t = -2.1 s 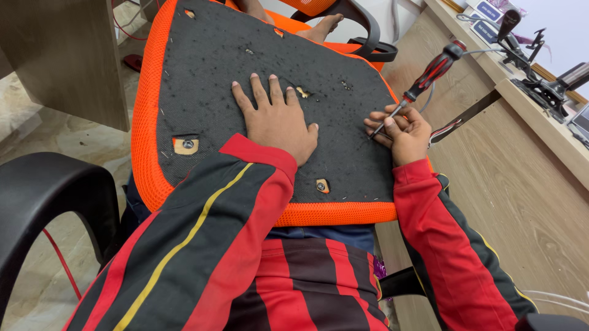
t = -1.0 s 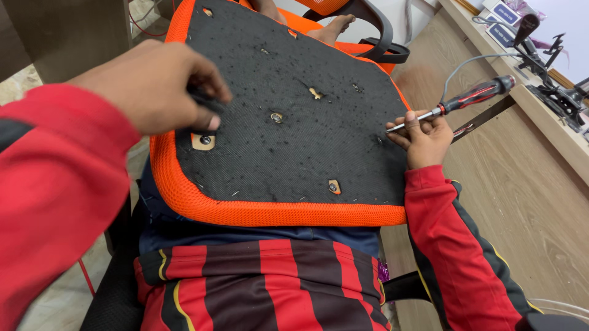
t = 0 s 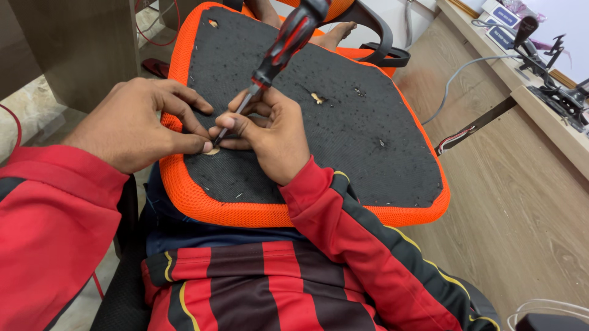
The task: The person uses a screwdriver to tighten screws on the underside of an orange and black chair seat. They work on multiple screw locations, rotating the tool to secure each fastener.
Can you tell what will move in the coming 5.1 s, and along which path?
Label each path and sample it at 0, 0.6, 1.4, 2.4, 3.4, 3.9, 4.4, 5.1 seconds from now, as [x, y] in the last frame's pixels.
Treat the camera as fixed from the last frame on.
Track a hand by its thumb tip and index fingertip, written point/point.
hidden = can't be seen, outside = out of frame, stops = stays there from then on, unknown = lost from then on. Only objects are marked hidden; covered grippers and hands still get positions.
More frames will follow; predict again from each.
red and black screwdriver: [267, 72] [242, 62] [240, 62] [245, 65] [242, 78] [252, 77] [262, 41] [253, 40]
left hand: [210, 151]/[201, 140] [203, 146]/[200, 142] [215, 154]/[202, 147] [217, 152]/[204, 144] [234, 153]/[220, 136] [233, 155]/[218, 149] [227, 151]/[213, 147] [228, 151]/[214, 150]
right hand: [230, 113]/[235, 105] [208, 116]/[223, 108] [240, 67]/[229, 39] [235, 83]/[232, 50] [237, 87]/[233, 82] [292, 29]/[257, 43] [290, 13]/[261, 47] outside/[275, 41]

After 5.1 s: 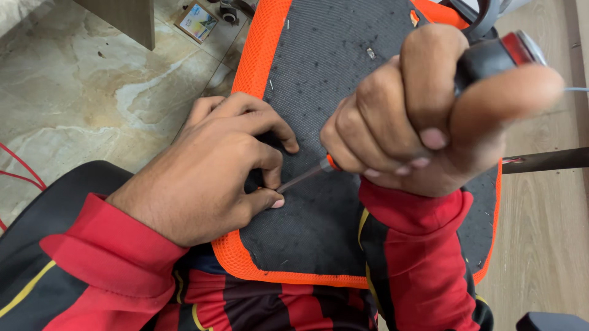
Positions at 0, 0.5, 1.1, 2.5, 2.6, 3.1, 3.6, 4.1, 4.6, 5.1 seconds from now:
red and black screwdriver: [405, 115] [441, 144] [406, 218] [344, 244] [348, 223] [346, 189] [351, 181] [358, 181] [370, 202] [364, 181]
left hand: [279, 203]/[261, 200] [282, 209]/[266, 201] [283, 222]/[269, 200] [276, 214]/[260, 200] [278, 216]/[263, 201] [294, 192]/[327, 171] [318, 206]/[324, 181] [315, 199]/[327, 186] [297, 202]/[326, 191] [307, 193]/[322, 185]
right hand: [536, 102]/[440, 129] [522, 72]/[446, 127] [406, 209]/[387, 209] [404, 234]/[389, 167] [404, 203]/[391, 152] [433, 244]/[420, 164] [384, 169]/[401, 139] [360, 201]/[404, 137] [531, 157]/[448, 186] [455, 177]/[445, 120]

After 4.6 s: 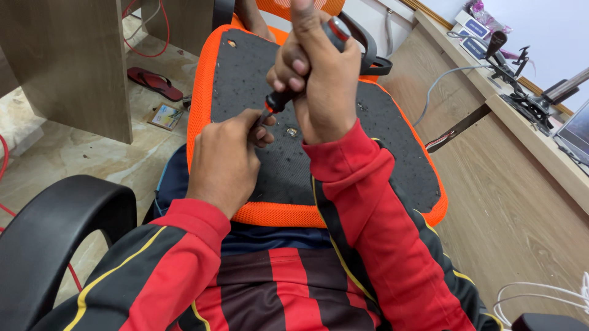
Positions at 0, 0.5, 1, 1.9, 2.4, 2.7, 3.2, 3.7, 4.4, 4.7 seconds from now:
red and black screwdriver: [283, 94] [273, 80] [265, 70] [270, 81] [267, 82] [267, 81] [271, 80] [264, 79] [290, 88] [262, 79]
left hand: [249, 133]/[266, 119] [252, 120]/[262, 116] [252, 115]/[263, 107] [242, 132]/[259, 115] [240, 133]/[257, 119] [242, 131]/[256, 117] [257, 129]/[257, 119] [251, 141]/[225, 73] [244, 145]/[229, 99] [242, 142]/[228, 98]
right hand: [307, 1]/[302, 46] [288, 24]/[281, 13] [303, 35]/[272, 19] [301, 43]/[284, 16] [282, 44]/[282, 27] [300, 43]/[280, 15] [250, 94]/[259, 49] [257, 108]/[258, 67] [256, 127]/[248, 109] [236, 131]/[236, 113]

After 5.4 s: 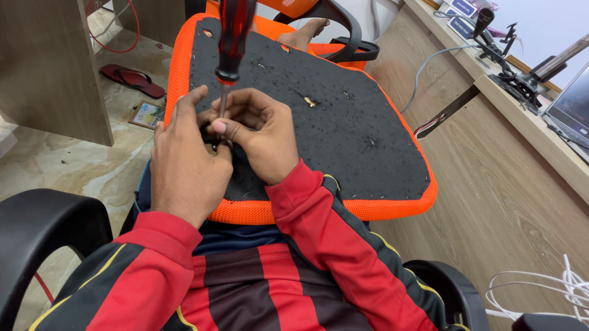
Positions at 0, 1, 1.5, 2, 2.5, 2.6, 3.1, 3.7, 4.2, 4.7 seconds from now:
red and black screwdriver: [228, 64] [231, 69] [248, 70] [248, 74] [223, 62] [235, 65] [245, 64] [250, 66] [234, 63] [249, 62]
left hand: [224, 139]/[200, 91] [225, 137]/[215, 117] [222, 136]/[219, 116] [221, 138]/[207, 103] [222, 137]/[210, 110] [220, 135]/[209, 113] [225, 143]/[212, 120] [225, 139]/[208, 105] [225, 139]/[199, 96] [226, 141]/[202, 97]

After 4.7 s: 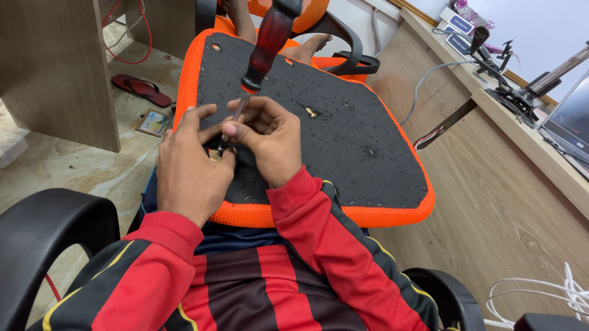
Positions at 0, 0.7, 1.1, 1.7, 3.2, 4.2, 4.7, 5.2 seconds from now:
red and black screwdriver: [255, 74] [270, 78] [255, 88] [263, 76] [253, 72] [260, 71] [265, 73] [256, 62]
left hand: [232, 147]/[211, 107] [230, 148]/[217, 118] [229, 146]/[225, 130] [228, 147]/[222, 133] [226, 153]/[191, 93] [228, 153]/[202, 103] [228, 151]/[208, 110] [230, 150]/[202, 109]
right hand: [226, 124]/[230, 104] [238, 122]/[236, 100] [227, 131]/[227, 113] [233, 121]/[231, 103] [221, 123]/[221, 106] [225, 120]/[228, 106] stops

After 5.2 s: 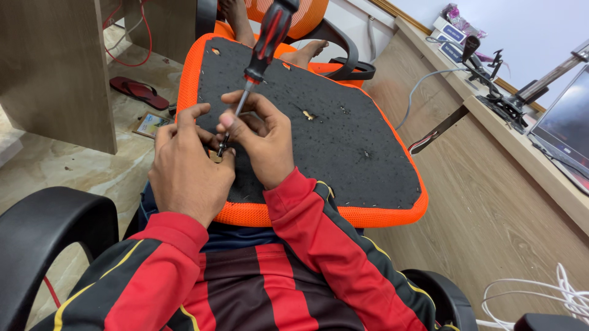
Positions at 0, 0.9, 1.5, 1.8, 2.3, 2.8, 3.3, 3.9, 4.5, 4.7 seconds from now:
red and black screwdriver: [258, 66] [251, 67] [265, 77] [265, 83] [256, 80] [262, 78] [275, 75] [264, 77] [265, 77] [255, 80]
left hand: [232, 150]/[205, 111] [225, 147]/[201, 109] [224, 151]/[208, 118] [229, 148]/[210, 112] [224, 151]/[211, 126] [223, 154]/[200, 105] [221, 150]/[211, 120] [222, 148]/[217, 133] [225, 147]/[206, 113] [225, 147]/[204, 109]
right hand: [228, 119]/[228, 101] [227, 119]/[226, 102] [234, 119]/[230, 99] [225, 123]/[232, 107] [230, 121]/[227, 107] [237, 116]/[232, 103] [247, 110]/[242, 98] [232, 111]/[239, 105] [229, 116]/[226, 96] [223, 121]/[227, 106]

